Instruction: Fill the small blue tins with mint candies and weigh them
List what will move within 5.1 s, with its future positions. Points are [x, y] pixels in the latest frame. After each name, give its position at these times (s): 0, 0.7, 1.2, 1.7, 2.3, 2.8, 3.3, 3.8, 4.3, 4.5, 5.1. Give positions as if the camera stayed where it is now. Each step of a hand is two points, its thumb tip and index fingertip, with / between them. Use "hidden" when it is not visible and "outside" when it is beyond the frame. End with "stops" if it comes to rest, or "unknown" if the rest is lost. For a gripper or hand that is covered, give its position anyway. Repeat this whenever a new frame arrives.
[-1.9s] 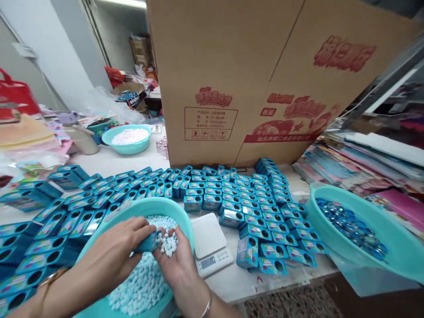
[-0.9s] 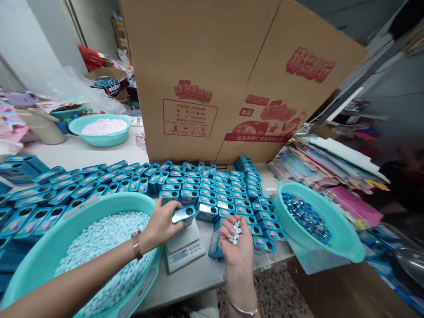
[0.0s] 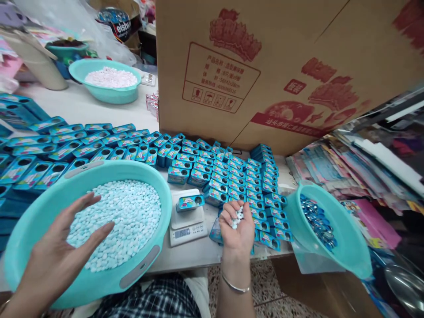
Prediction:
handful of mint candies: [237, 217] [219, 194] [214, 192] [216, 193] [215, 195] [228, 199] [232, 201] [220, 199] [216, 201] [216, 202] [228, 202]
left hand: [108, 223]/[100, 195] [196, 210]/[201, 188] [196, 209]/[201, 193] [200, 203]/[203, 196] [211, 204]/[209, 205] [202, 196]/[202, 197] [191, 189]/[190, 192] [203, 199]/[206, 197] [209, 200]/[212, 197] [209, 201]/[210, 200] [199, 193]/[197, 194]
right hand: [245, 202]/[244, 206] [234, 180]/[225, 183] [228, 178]/[219, 182] [230, 179]/[221, 183] [228, 183]/[220, 187] [236, 188]/[235, 191] [242, 190]/[240, 193] [231, 187]/[229, 190] [227, 188]/[223, 192] [225, 189]/[222, 192] [238, 192]/[237, 195]

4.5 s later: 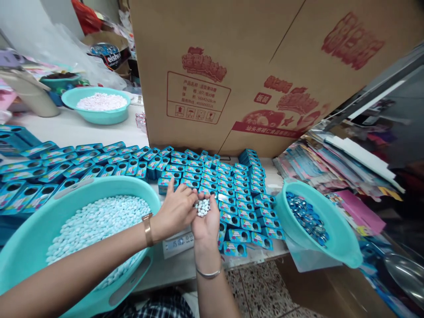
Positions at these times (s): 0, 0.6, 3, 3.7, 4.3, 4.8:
small blue tin: hidden hidden outside [81, 194] [188, 213] [184, 213]
small blue tin: hidden hidden hidden hidden [181, 224] [178, 237]
handful of mint candies: [203, 207] [215, 206] hidden [234, 226] [273, 253] [255, 242]
left hand: [195, 207]/[197, 206] [186, 200]/[185, 201] unknown
right hand: [211, 194]/[208, 197] [224, 196]/[223, 198] unknown

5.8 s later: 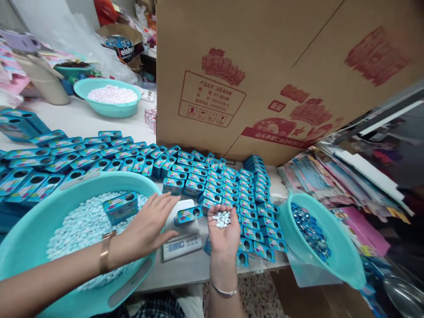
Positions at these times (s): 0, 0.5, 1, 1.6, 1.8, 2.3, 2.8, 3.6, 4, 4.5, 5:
small blue tin: [188, 216] [192, 212] [191, 214] [191, 216] [191, 216] [191, 214] [191, 215] [194, 216] [194, 214] [217, 223] [210, 221]
handful of mint candies: [222, 219] [211, 206] [213, 206] [247, 230] [249, 232] [214, 207] [217, 211] [227, 215] [247, 223] [262, 237] [253, 232]
left hand: [176, 231]/[180, 200] [195, 221]/[199, 205] [193, 222]/[199, 206] [184, 224]/[183, 196] [189, 226]/[191, 200] [192, 226]/[196, 205] [194, 221]/[196, 202] [200, 211]/[199, 212] [196, 221]/[201, 206] [215, 224]/[222, 222] [143, 205]/[139, 180]
right hand: [232, 206]/[229, 209] [224, 192]/[216, 197] [225, 193]/[219, 197] [261, 211]/[263, 218] [260, 213]/[262, 222] [228, 196]/[219, 199] [229, 198]/[226, 203] [236, 203]/[236, 209] [258, 214]/[259, 219] [270, 228]/[276, 234] [257, 222]/[264, 226]

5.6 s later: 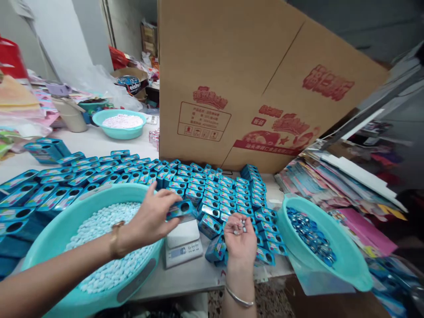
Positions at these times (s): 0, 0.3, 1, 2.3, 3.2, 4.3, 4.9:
small blue tin: [179, 211] [186, 217] [186, 217] [186, 217] [186, 215] hidden [191, 209]
handful of mint candies: [240, 227] [231, 226] [214, 203] [237, 210] [205, 205] [204, 203] [214, 205]
left hand: [177, 216]/[180, 202] [185, 226]/[190, 202] [165, 224]/[167, 196] [175, 217]/[176, 194] [184, 225]/[189, 206] [201, 211]/[201, 213] [195, 213]/[195, 214]
right hand: [245, 216]/[247, 220] [240, 214]/[236, 219] [221, 193]/[216, 197] [242, 197]/[241, 202] [215, 194]/[209, 198] [211, 196]/[204, 201] [221, 197]/[216, 200]

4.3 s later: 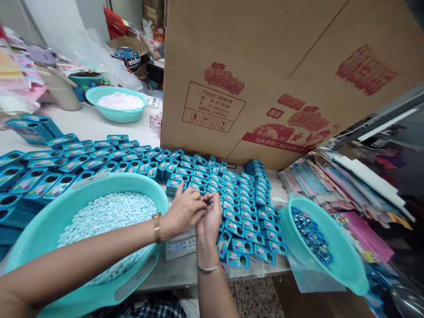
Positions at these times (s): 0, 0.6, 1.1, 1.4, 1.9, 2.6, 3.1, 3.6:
handful of mint candies: [209, 201] [220, 204] [209, 205] [209, 207] [222, 209] [217, 209] [210, 211] [211, 209]
left hand: [206, 210]/[206, 212] [198, 211]/[198, 212] [205, 203]/[209, 202] [205, 206]/[207, 207] [198, 204]/[198, 204] [186, 208]/[186, 203] [193, 212]/[195, 205] [190, 212]/[192, 205]
right hand: [217, 194]/[210, 199] [228, 196]/[223, 199] [215, 197]/[213, 195] [216, 200]/[213, 196] [231, 203]/[230, 201] [222, 203]/[223, 200] [213, 204]/[214, 199] [218, 204]/[220, 199]

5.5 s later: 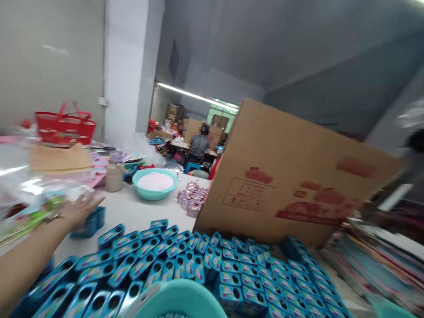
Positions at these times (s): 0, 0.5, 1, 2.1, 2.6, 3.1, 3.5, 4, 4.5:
small blue tin: [97, 216] [165, 250] [281, 307] outside outside outside outside outside outside
small blue tin: [85, 225] [166, 270] outside outside outside outside outside outside outside

